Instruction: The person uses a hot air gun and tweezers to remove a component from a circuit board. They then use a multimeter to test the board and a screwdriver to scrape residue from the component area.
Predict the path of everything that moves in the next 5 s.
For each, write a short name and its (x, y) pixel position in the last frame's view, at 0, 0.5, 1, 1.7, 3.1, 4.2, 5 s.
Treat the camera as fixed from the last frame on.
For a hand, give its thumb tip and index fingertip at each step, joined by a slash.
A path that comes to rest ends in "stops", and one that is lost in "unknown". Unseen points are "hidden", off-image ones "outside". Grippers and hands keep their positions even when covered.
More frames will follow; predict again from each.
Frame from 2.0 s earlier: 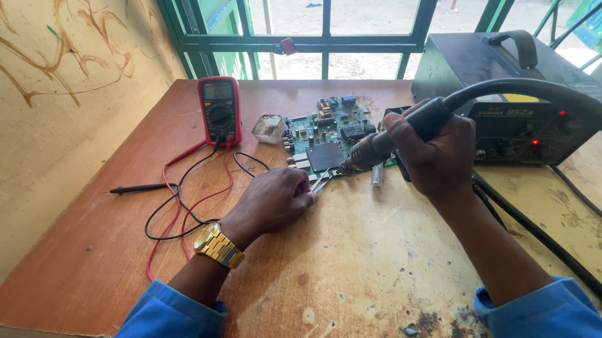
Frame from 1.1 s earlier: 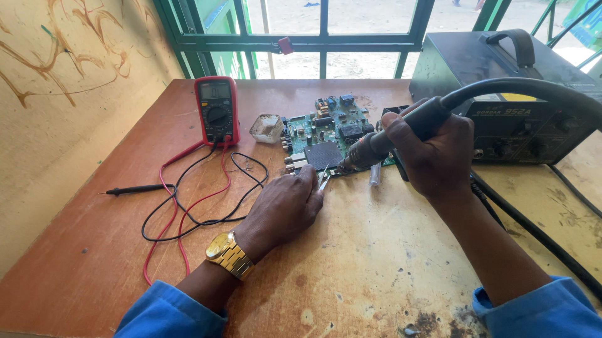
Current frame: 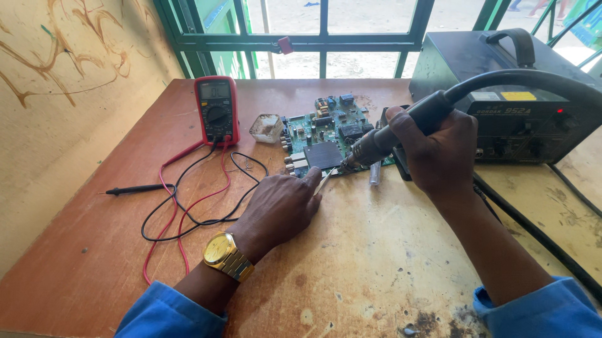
left hand: (319, 197)/(312, 186) (313, 193)/(311, 183) (313, 193)/(311, 184) (313, 192)/(307, 190) stops

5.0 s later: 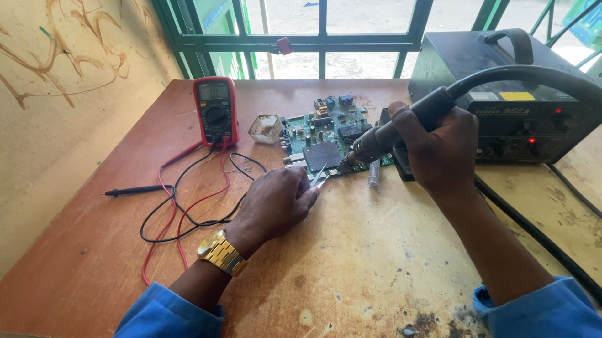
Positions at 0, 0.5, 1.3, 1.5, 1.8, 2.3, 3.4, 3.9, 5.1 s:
left hand: (315, 190)/(304, 195) (316, 191)/(309, 189) (312, 199)/(311, 194) (316, 197)/(313, 195) (316, 198)/(311, 195) (316, 200)/(316, 191) (310, 195)/(313, 186) (312, 197)/(313, 192) (307, 201)/(306, 199)

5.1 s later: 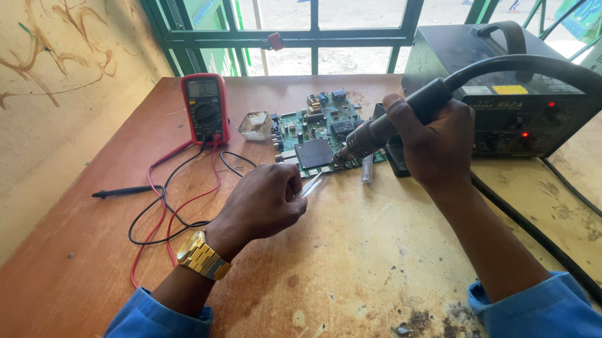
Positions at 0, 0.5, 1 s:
metal tweezers: (309, 185) (302, 176) (298, 172)
left hand: (300, 200)/(298, 198) (293, 184)/(294, 179) (293, 179)/(294, 175)

